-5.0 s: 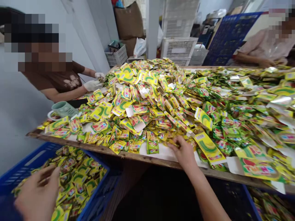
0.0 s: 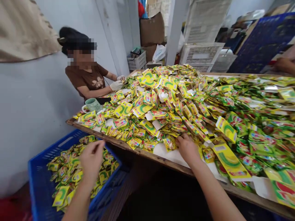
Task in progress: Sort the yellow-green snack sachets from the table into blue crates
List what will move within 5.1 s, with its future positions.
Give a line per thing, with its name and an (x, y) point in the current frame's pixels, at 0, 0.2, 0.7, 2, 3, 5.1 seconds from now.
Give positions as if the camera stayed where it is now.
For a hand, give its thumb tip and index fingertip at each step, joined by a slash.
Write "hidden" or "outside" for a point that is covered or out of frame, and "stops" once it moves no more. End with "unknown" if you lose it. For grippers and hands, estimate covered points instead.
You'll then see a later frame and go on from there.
small yellow-green snack box: hidden hidden hidden (167, 146) (168, 147) (174, 147)
small bunch of yellow sachets: (169, 144) (169, 144) (167, 140) (196, 138) (173, 145) hidden
right hand: (177, 142)/(175, 141) (185, 153)/(180, 142) (169, 144)/(171, 137) (183, 141)/(182, 136) (179, 151)/(172, 146) (170, 147)/(172, 146)

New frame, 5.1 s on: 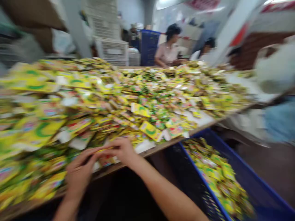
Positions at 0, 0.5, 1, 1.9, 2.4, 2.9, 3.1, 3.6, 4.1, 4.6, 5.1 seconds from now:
small yellow-green snack box: (103, 152) (97, 160) hidden hidden hidden hidden hidden hidden hidden hidden hidden
small bunch of yellow sachets: hidden hidden (105, 148) (104, 157) (113, 154) (122, 151) (124, 139) (99, 152) (98, 151) hidden hidden
small yellow-green snack box: hidden hidden hidden hidden hidden (104, 143) (111, 146) (97, 157) (96, 156) (98, 153) (103, 155)
left hand: (101, 153)/(103, 150) (90, 168)/(96, 159) outside (98, 155)/(97, 145) unknown
right hand: (100, 155)/(101, 152) (113, 155)/(106, 154) (108, 154)/(103, 144) (100, 158)/(103, 153) unknown

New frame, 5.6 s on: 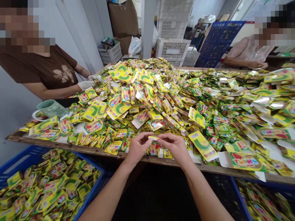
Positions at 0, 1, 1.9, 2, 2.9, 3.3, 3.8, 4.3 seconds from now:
small bunch of yellow-green sachets: hidden hidden (146, 143) (147, 144) (156, 140) (153, 142) (158, 148) (171, 140)
small yellow-green snack box: hidden hidden hidden hidden hidden hidden (137, 127) (152, 144)
left hand: (153, 140)/(154, 135) (40, 171)/(37, 174) (126, 141)/(129, 138) (133, 145)/(137, 144) (155, 144)/(152, 140) (151, 142)/(149, 139) (145, 128)/(142, 126) (153, 145)/(151, 138)
right hand: (157, 140)/(157, 138) (143, 132)/(142, 132) (148, 143)/(143, 139) (148, 145)/(143, 142) (159, 140)/(163, 134) (155, 141)/(159, 137) (157, 145)/(158, 145) (170, 139)/(171, 136)

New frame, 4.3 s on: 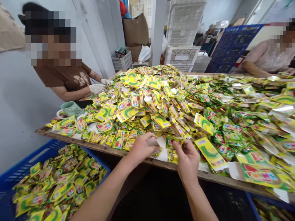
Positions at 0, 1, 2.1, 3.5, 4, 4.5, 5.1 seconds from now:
small yellow-green snack box: (156, 146) (171, 151) (175, 153) (144, 150) hidden hidden hidden
small bunch of yellow sachets: hidden hidden hidden (162, 153) (149, 147) (146, 147) (173, 145)
small yellow-green snack box: (127, 114) (127, 114) (127, 114) (127, 114) (127, 114) (126, 116) (151, 142)
left hand: (156, 148)/(155, 141) (177, 156)/(178, 147) (175, 156)/(177, 150) (142, 148)/(143, 144) (94, 154)/(97, 153) (125, 121)/(123, 111) (147, 130)/(149, 125)
right hand: (173, 143)/(175, 140) (180, 150)/(176, 151) (178, 155)/(183, 153) (177, 150)/(175, 147) (148, 150)/(149, 145) (149, 151)/(150, 145) (171, 144)/(175, 141)

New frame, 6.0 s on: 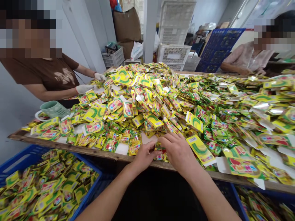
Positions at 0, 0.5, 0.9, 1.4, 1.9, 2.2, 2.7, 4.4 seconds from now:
small yellow-green snack box: (154, 146) (157, 147) (161, 146) (166, 150) (166, 146) (163, 144) (161, 149) hidden
left hand: (163, 151)/(162, 151) (163, 147)/(164, 146) (162, 151)/(166, 145) (165, 152)/(168, 149) (163, 144)/(165, 142) (161, 143)/(162, 138) (164, 152)/(166, 148) (152, 119)/(139, 109)
right hand: (165, 144)/(159, 144) (165, 146)/(157, 141) (163, 149)/(161, 149) (171, 150)/(168, 145) (167, 146)/(164, 141) (167, 143)/(163, 142) (169, 150)/(166, 146) (179, 157)/(181, 159)

